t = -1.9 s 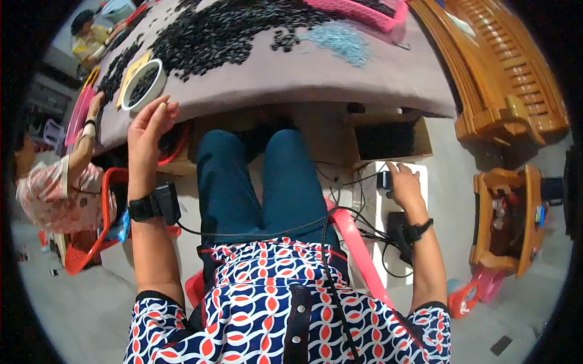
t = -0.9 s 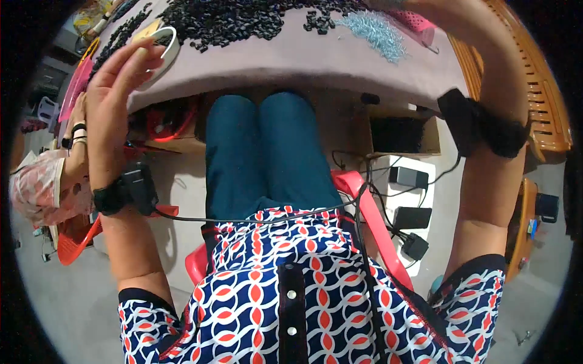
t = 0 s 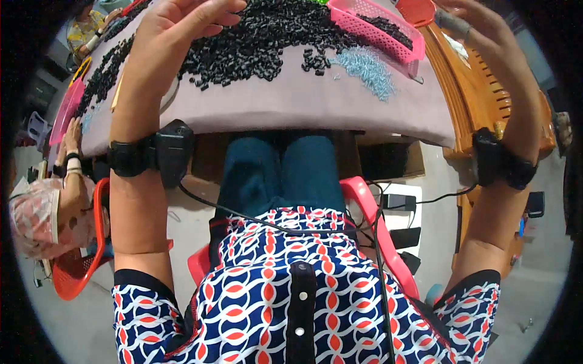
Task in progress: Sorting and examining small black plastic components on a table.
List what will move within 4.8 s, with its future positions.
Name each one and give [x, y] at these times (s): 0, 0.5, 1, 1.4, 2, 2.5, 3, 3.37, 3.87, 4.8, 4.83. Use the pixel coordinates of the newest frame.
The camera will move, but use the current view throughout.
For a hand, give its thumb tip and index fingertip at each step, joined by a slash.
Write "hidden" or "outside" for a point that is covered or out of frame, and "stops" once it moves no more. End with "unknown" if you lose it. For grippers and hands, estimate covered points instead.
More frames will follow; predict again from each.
small black plastic shell: hidden hidden hidden hidden hidden hidden [283, 77] [278, 82] [290, 67] [292, 70] [293, 71]
left hand: outside [272, 22]/[274, 17] [198, 53]/[200, 45] [247, 84]/[240, 74] [248, 84]/[246, 77] [243, 75]/[240, 70] [282, 81]/[278, 80] [274, 87]/[272, 86] [290, 71]/[288, 67] [288, 71]/[291, 70] [289, 73]/[293, 72]
right hand: [448, 21]/[440, 5] [387, 41]/[388, 34] [404, 78]/[400, 62] [365, 99]/[361, 90] [348, 88]/[346, 84] [364, 88]/[361, 81] [356, 82]/[349, 74] [356, 84]/[349, 74] [337, 73]/[327, 64] [312, 68]/[300, 51] [312, 70]/[299, 53]

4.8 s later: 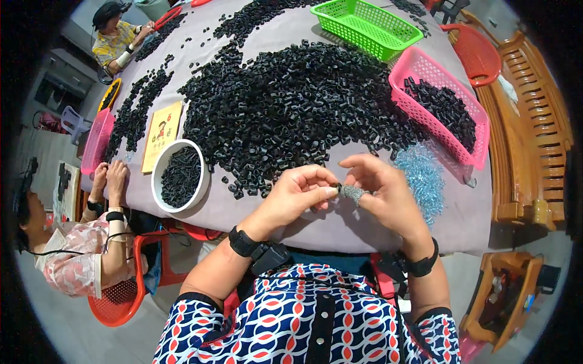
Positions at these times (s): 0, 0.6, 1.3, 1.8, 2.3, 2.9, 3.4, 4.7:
small black plastic shell: [337, 187] [332, 191] [326, 195] [319, 193] [311, 188] [324, 180] [322, 180] [333, 187]
left hand: [333, 189]/[338, 183] [331, 232]/[338, 225] [323, 201]/[329, 197] [316, 199]/[321, 194] [311, 192]/[315, 189] [323, 186]/[330, 180] [321, 183]/[328, 180] [335, 191]/[338, 203]
right hand: [359, 191]/[348, 165] [339, 225]/[330, 204] [339, 191]/[330, 181] [348, 164]/[344, 156] [338, 159]/[333, 155] [334, 179]/[330, 176] [330, 177]/[327, 171] [334, 203]/[340, 192]

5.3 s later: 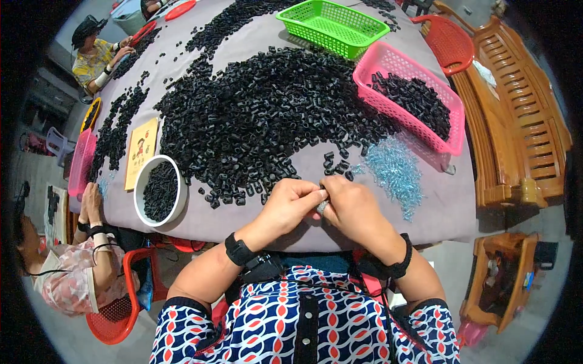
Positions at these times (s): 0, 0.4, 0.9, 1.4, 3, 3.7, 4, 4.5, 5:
small black plastic shell: hidden hidden hidden hidden [311, 201] [330, 201] [329, 202] [335, 205] [314, 196]
left hand: [323, 192]/[326, 204] [320, 195]/[318, 202] [322, 181]/[325, 188] [322, 158]/[327, 153] [307, 206]/[310, 201] [328, 206]/[334, 200] [329, 207]/[333, 200] [332, 209]/[336, 202] [316, 200]/[322, 198]
right hand: [324, 203]/[328, 192] [323, 201]/[327, 193] [360, 158]/[369, 144] [374, 175]/[370, 165] [369, 177]/[366, 168] [390, 195]/[380, 180] [383, 197]/[374, 187] [371, 197]/[365, 182] [325, 189]/[316, 178]

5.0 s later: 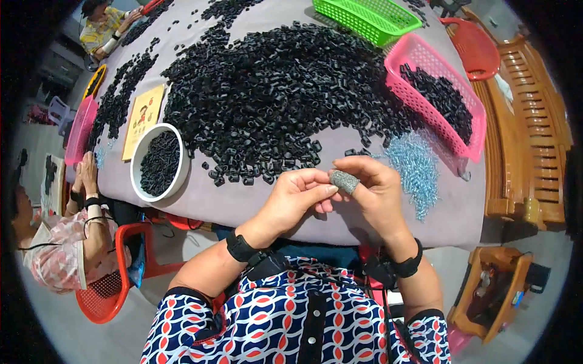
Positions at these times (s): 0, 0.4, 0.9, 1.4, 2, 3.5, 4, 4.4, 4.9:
small black plastic shell: [332, 184] [331, 180] [314, 178] [304, 178] [309, 177] [323, 184] stops
left hand: [332, 189]/[339, 188] [329, 184]/[336, 179] [316, 183]/[322, 173] [298, 175]/[303, 172] [304, 178]/[311, 176] [320, 187]/[326, 186] stops
right hand: [344, 178]/[336, 165] [344, 173]/[339, 159] [365, 182]/[357, 162] [338, 164]/[327, 153] [334, 160]/[331, 156] [385, 155]/[378, 141] [334, 141]/[322, 132] [373, 141]/[360, 125] [351, 141]/[337, 128]

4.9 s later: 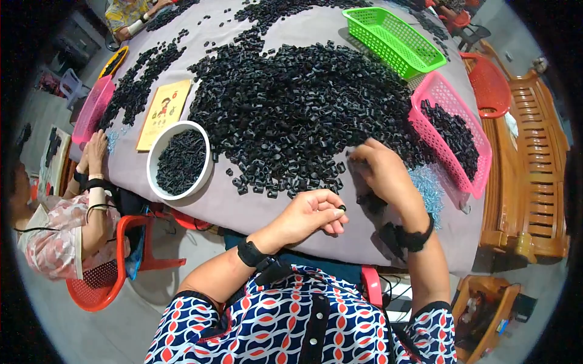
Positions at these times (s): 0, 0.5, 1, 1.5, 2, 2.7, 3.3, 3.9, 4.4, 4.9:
small black plastic shell: [343, 208] [342, 208] [342, 208] [344, 196] [343, 197] [345, 186] [350, 184] [352, 201] hidden hidden
left hand: [339, 210]/[344, 209] [339, 211]/[344, 208] [339, 210]/[343, 209] [342, 199]/[347, 198] [341, 201]/[346, 200] [340, 187]/[347, 185] [347, 187]/[352, 197] [350, 201]/[348, 215] [348, 208]/[348, 219] [334, 195]/[337, 190]
right hand: [370, 167]/[359, 153] [372, 164]/[364, 158] [362, 173]/[357, 167] [356, 193]/[351, 188] [358, 203]/[345, 188] [351, 204]/[350, 174] [349, 199]/[356, 187] [347, 214]/[356, 200] [347, 219]/[355, 209] [446, 152]/[452, 142]

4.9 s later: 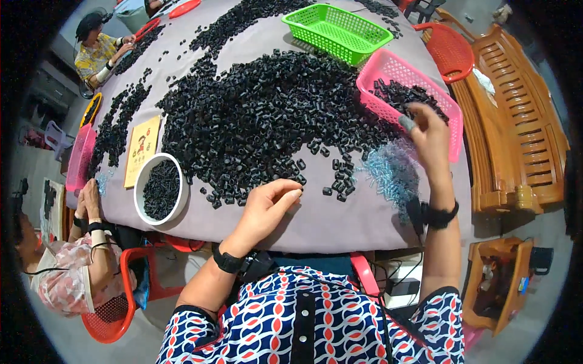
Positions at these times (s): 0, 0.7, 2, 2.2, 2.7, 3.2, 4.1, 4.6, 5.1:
small black plastic shell: hidden [322, 197] [315, 210] [312, 207] [315, 206] [317, 207] [317, 204] [307, 195] [309, 196]
left hand: [298, 192]/[302, 187] [317, 203]/[318, 195] [315, 215]/[316, 205] [312, 212]/[311, 203] [315, 212]/[317, 205] [317, 212]/[318, 207] [317, 208]/[321, 204] [302, 195]/[308, 189] [304, 195]/[310, 192]
right hand: [404, 123]/[409, 112] [384, 192]/[379, 178] [386, 205]/[380, 186] [373, 208]/[364, 195] [348, 211]/[332, 197] [336, 212]/[320, 196] [327, 204]/[319, 189] [327, 212]/[308, 189] [328, 208]/[312, 184]

